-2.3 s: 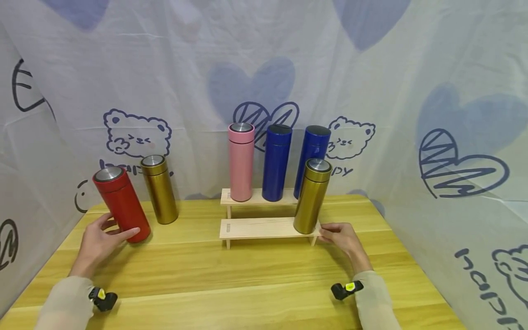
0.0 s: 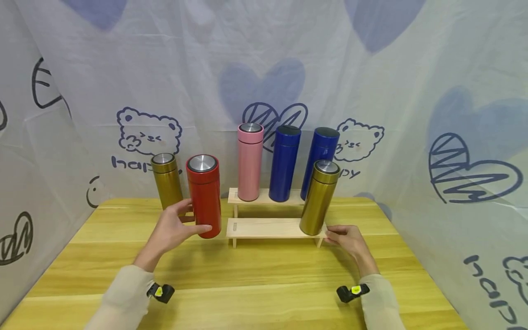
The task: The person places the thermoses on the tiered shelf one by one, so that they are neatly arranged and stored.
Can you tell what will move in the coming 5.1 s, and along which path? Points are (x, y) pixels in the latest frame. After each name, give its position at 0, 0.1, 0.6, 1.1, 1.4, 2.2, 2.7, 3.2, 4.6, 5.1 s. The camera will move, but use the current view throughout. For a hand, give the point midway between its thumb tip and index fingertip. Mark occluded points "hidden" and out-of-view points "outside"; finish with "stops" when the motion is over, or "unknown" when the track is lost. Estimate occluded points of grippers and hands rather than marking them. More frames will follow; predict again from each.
red thermos: (205, 197) (209, 197) (227, 197) (242, 199) (250, 199) (268, 196) (275, 196) (280, 197) (285, 198) (285, 198)
left hand: (207, 211) (210, 211) (226, 210) (240, 212) (248, 212) (263, 208) (271, 208) (276, 208) stops

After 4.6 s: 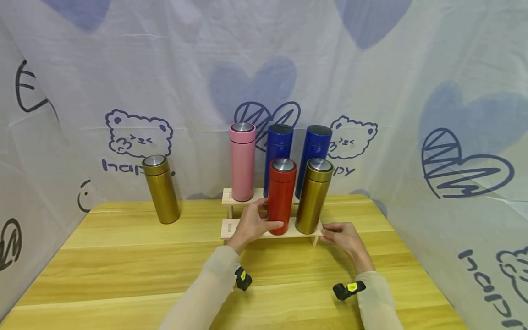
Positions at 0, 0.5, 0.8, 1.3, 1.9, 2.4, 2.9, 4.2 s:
left hand: (276, 208) (274, 208) (267, 207) (234, 203) (195, 202) (164, 205) (164, 203) (173, 202)

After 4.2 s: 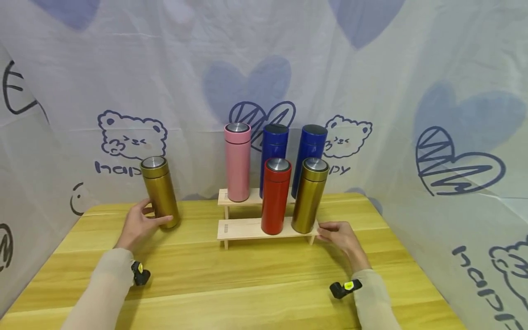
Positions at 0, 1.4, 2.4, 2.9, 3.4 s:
gold thermos: (161, 192) (191, 192) (222, 194) (233, 195) (236, 198)
left hand: (168, 204) (197, 206) (223, 207) (232, 209) (234, 210)

